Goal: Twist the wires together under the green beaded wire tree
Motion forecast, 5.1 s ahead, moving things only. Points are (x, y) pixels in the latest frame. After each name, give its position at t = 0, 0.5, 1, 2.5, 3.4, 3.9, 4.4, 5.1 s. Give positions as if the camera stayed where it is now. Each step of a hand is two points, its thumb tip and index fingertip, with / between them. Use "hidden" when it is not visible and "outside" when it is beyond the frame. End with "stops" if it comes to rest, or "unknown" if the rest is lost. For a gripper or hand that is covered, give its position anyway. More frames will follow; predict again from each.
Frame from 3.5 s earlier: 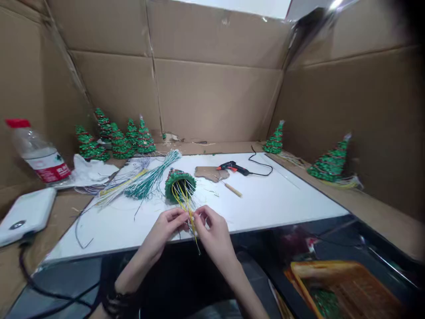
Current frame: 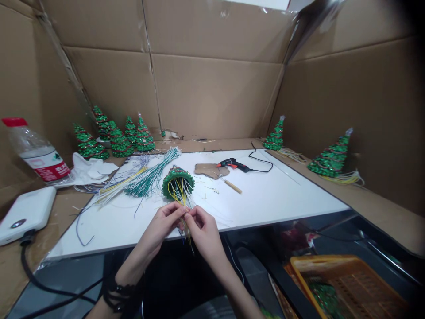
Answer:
right hand: (186, 213)/(186, 224) (188, 217)/(187, 226) (220, 214)/(212, 219) (188, 219)/(188, 227) (187, 208)/(191, 215) (191, 207)/(194, 214) (192, 209)/(187, 213) (180, 196)/(183, 203)

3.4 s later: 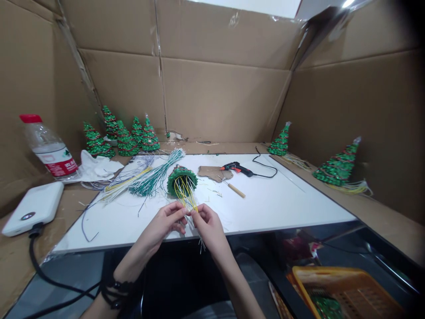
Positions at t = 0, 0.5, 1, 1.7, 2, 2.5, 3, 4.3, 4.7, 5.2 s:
left hand: (190, 210)/(187, 213) (190, 209)/(188, 214) (190, 209)/(188, 214) (190, 209)/(189, 214) (189, 209)/(189, 213) (189, 208)/(189, 212) (187, 206)/(188, 211) (182, 203)/(184, 205) stops
right hand: (190, 210)/(194, 217) (195, 208)/(196, 215) (196, 211)/(190, 214) (184, 197)/(186, 204) (183, 199)/(186, 208) (183, 200)/(186, 205) (183, 200)/(186, 204) (190, 223)/(186, 224) (190, 215)/(184, 214) (189, 205)/(187, 211)

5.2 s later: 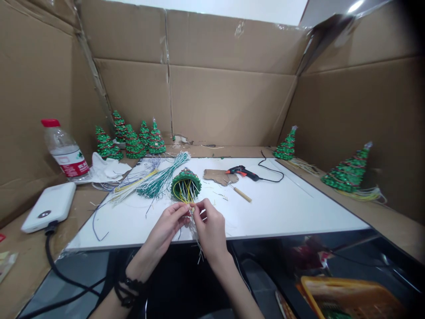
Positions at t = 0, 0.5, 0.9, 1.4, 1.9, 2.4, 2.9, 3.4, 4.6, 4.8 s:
right hand: (196, 208)/(193, 213) (196, 215)/(188, 213) (195, 217)/(187, 212) (195, 211)/(190, 219) (195, 212)/(191, 218) (196, 210)/(194, 217) (195, 209)/(193, 214) (193, 210)/(190, 214) stops

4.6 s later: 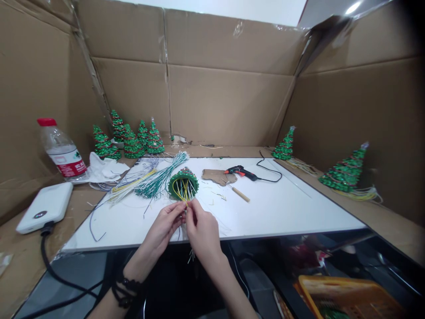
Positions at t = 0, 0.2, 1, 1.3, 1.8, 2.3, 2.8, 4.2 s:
right hand: (189, 209)/(186, 215) (189, 210)/(186, 216) (194, 218)/(189, 224) (194, 223)/(189, 238) (188, 222)/(192, 228) (187, 196)/(190, 199) (187, 197)/(190, 199) (189, 189)/(191, 199)

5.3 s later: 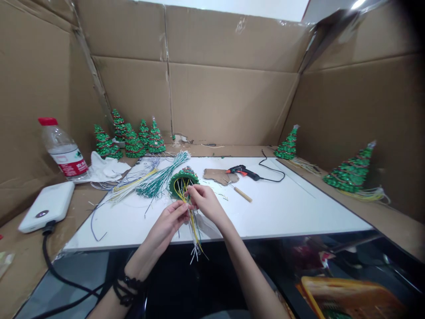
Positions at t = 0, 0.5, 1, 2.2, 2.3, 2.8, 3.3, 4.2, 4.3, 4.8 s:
right hand: (188, 187)/(189, 200) (190, 190)/(187, 205) (193, 224)/(195, 229) (191, 209)/(198, 224) (192, 208)/(200, 223) (197, 207)/(204, 223) (197, 210)/(204, 228) (192, 226)/(198, 238) (192, 227)/(197, 237) (192, 233)/(197, 242)

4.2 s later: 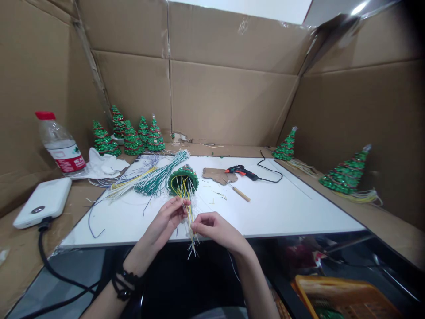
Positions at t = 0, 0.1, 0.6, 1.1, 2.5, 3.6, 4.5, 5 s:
right hand: (191, 224)/(196, 235) (191, 225)/(195, 235) (191, 231)/(195, 239) (196, 223)/(200, 229) (188, 216)/(193, 222) (192, 212)/(195, 217) (190, 214)/(189, 213) (189, 215)/(190, 221)

